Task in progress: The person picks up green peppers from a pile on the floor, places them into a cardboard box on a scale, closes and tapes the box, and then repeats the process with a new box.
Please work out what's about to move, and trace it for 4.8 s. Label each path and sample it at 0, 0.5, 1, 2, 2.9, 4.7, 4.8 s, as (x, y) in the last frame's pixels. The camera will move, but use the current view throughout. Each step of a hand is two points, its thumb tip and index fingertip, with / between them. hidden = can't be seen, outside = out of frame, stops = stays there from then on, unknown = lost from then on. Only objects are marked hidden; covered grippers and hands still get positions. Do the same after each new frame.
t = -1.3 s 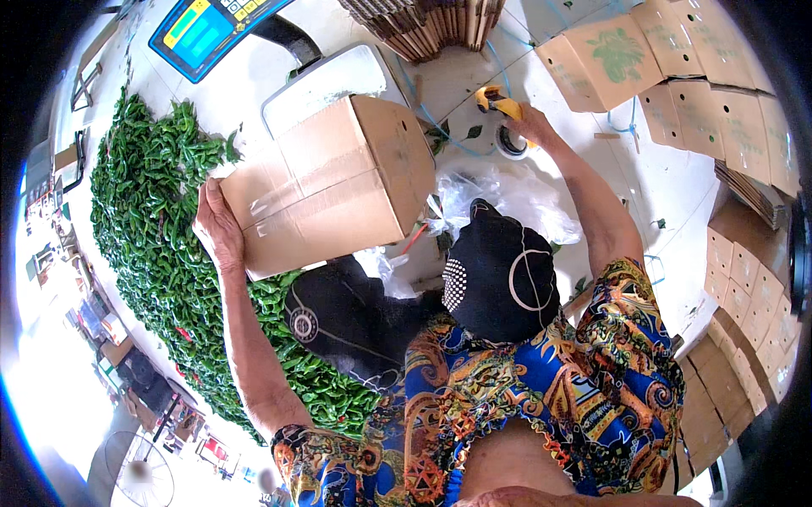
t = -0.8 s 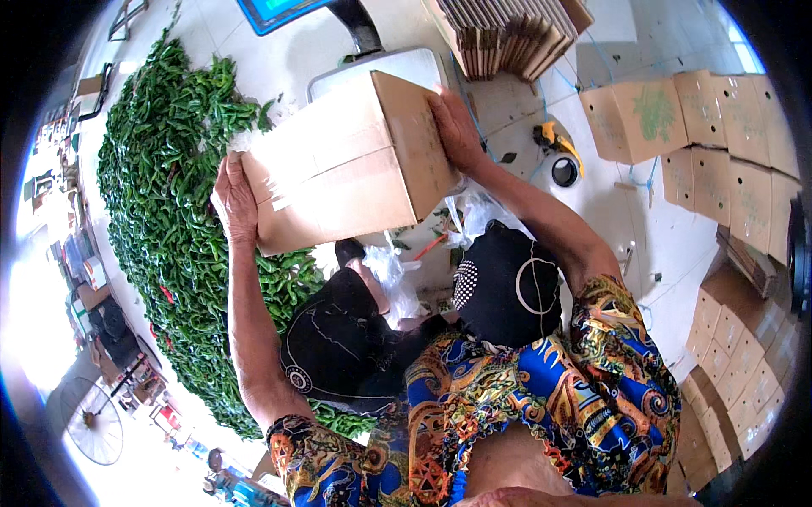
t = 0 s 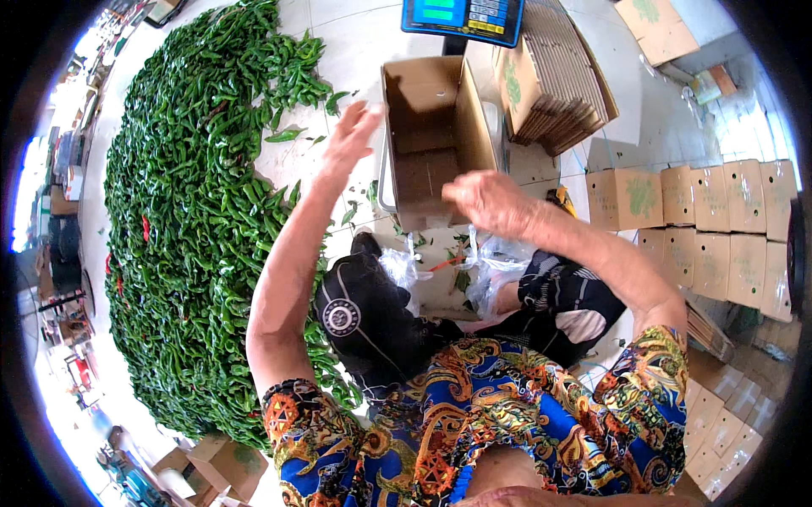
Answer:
cardboard box with green print: (435, 137) (466, 160) (485, 172) (457, 165) stops
left hand: (375, 114)/(365, 109) (412, 129)/(409, 125) (432, 151)/(423, 144) (304, 244)/(294, 228) (347, 229)/(343, 215) (313, 219)/(295, 204) (317, 222)/(299, 208)
right hand: (451, 209)/(450, 201) (516, 137)/(520, 144) (527, 141)/(513, 151) (367, 247)/(365, 241) (418, 253)/(411, 235) (374, 210)/(368, 191) (372, 206)/(364, 187)

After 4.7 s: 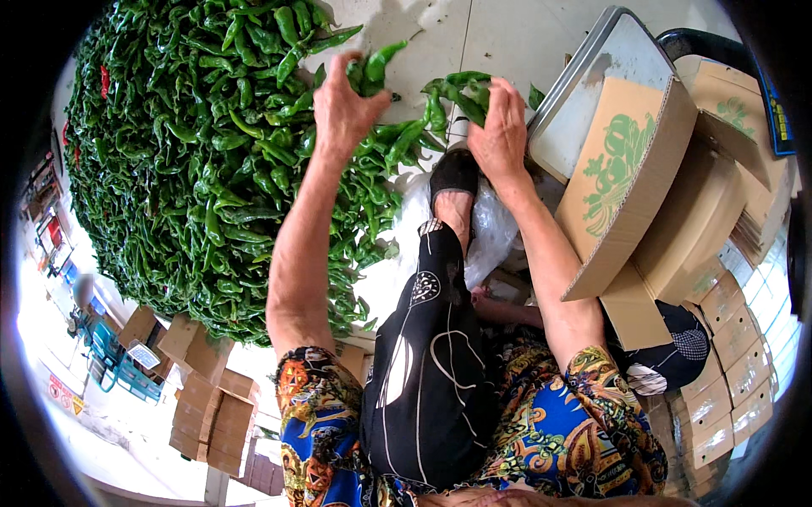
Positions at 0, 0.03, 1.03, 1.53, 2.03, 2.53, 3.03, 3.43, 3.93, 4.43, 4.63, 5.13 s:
bunch of green peppers: (454, 99) (454, 96) (414, 114) (417, 108) (416, 111) (418, 139) (663, 223) hidden hidden hidden hidden hidden
small green pepper: hidden hidden hidden hidden hidden hidden hidden hidden hidden (479, 154) (474, 181) (476, 203)
left hand: (383, 91)/(357, 57) (389, 99)/(363, 65) (404, 149)/(367, 103) (413, 145)/(383, 97) (423, 144)/(394, 95) (421, 223)/(350, 65) (645, 246)/(688, 177) (505, 172)/(519, 145) (351, 119)/(346, 97) (480, 52)/outside outside outside
right hand: (481, 115)/(490, 89) (481, 109)/(489, 81) (442, 133)/(451, 114) (440, 134)/(444, 94) (429, 142)/(428, 89) (448, 208)/(482, 94) (693, 257)/(732, 231) (455, 231)/(451, 217) (454, 160)/(453, 147) (465, 161)/(463, 159) (454, 191)/(457, 187) (460, 212)/(460, 198)

